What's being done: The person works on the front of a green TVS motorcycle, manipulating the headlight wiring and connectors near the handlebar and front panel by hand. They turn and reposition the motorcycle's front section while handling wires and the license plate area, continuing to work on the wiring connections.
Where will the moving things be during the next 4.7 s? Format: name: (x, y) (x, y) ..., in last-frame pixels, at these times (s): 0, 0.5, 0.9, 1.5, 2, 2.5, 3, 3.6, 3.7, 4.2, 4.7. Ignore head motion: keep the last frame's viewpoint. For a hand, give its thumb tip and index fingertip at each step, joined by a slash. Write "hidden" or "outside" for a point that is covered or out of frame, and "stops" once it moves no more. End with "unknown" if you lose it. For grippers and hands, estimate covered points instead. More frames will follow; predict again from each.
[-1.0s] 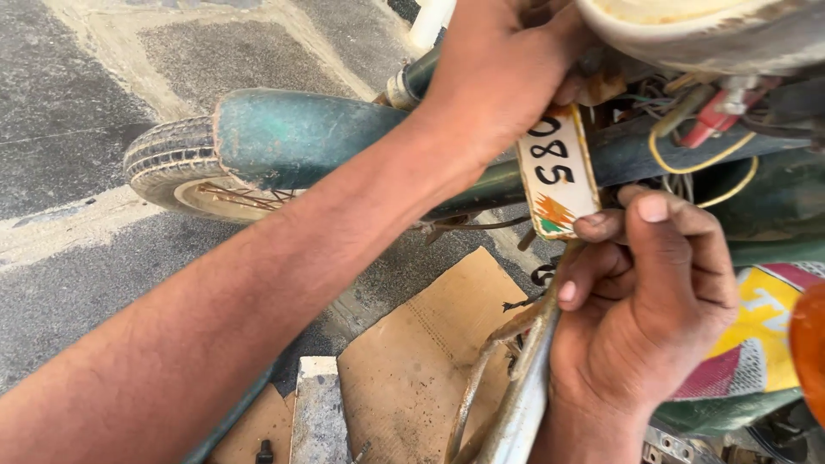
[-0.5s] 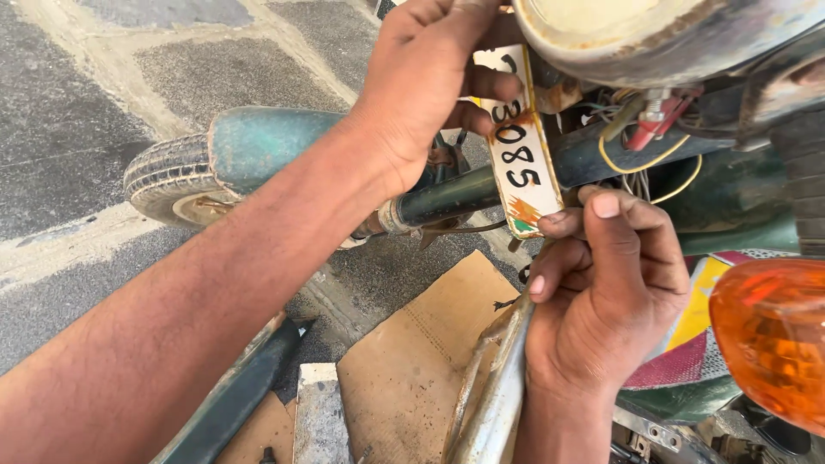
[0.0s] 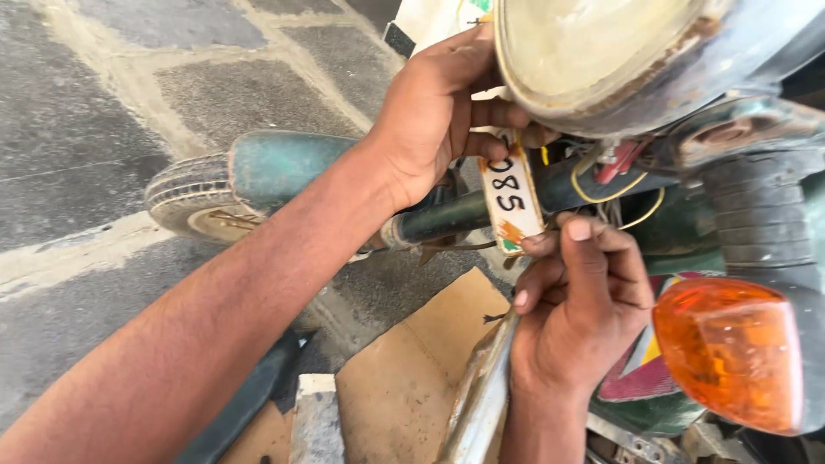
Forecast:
thin dark headlight wire: hidden hidden hidden hidden hidden (573, 176) (573, 155) (553, 146) (551, 147) (541, 145) (562, 170)
left hand: (499, 50)/(532, 50) (507, 46)/(528, 64) (550, 72)/(558, 80) (595, 97)/(593, 87) (616, 149)/(609, 141) (566, 213)/(566, 214) (554, 202)/(566, 196) (574, 184)/(562, 169) (572, 183)/(562, 167) (550, 177)/(545, 169) (554, 198)/(557, 181)
right hand: (582, 228)/(576, 231) (591, 222)/(583, 227) (610, 210)/(601, 218) (633, 209)/(622, 215) (653, 219)/(644, 228) (656, 232)/(681, 193) (609, 219)/(654, 163) (615, 233)/(702, 187) (594, 222)/(688, 166) (617, 231)/(629, 202) (655, 297)/(653, 283)

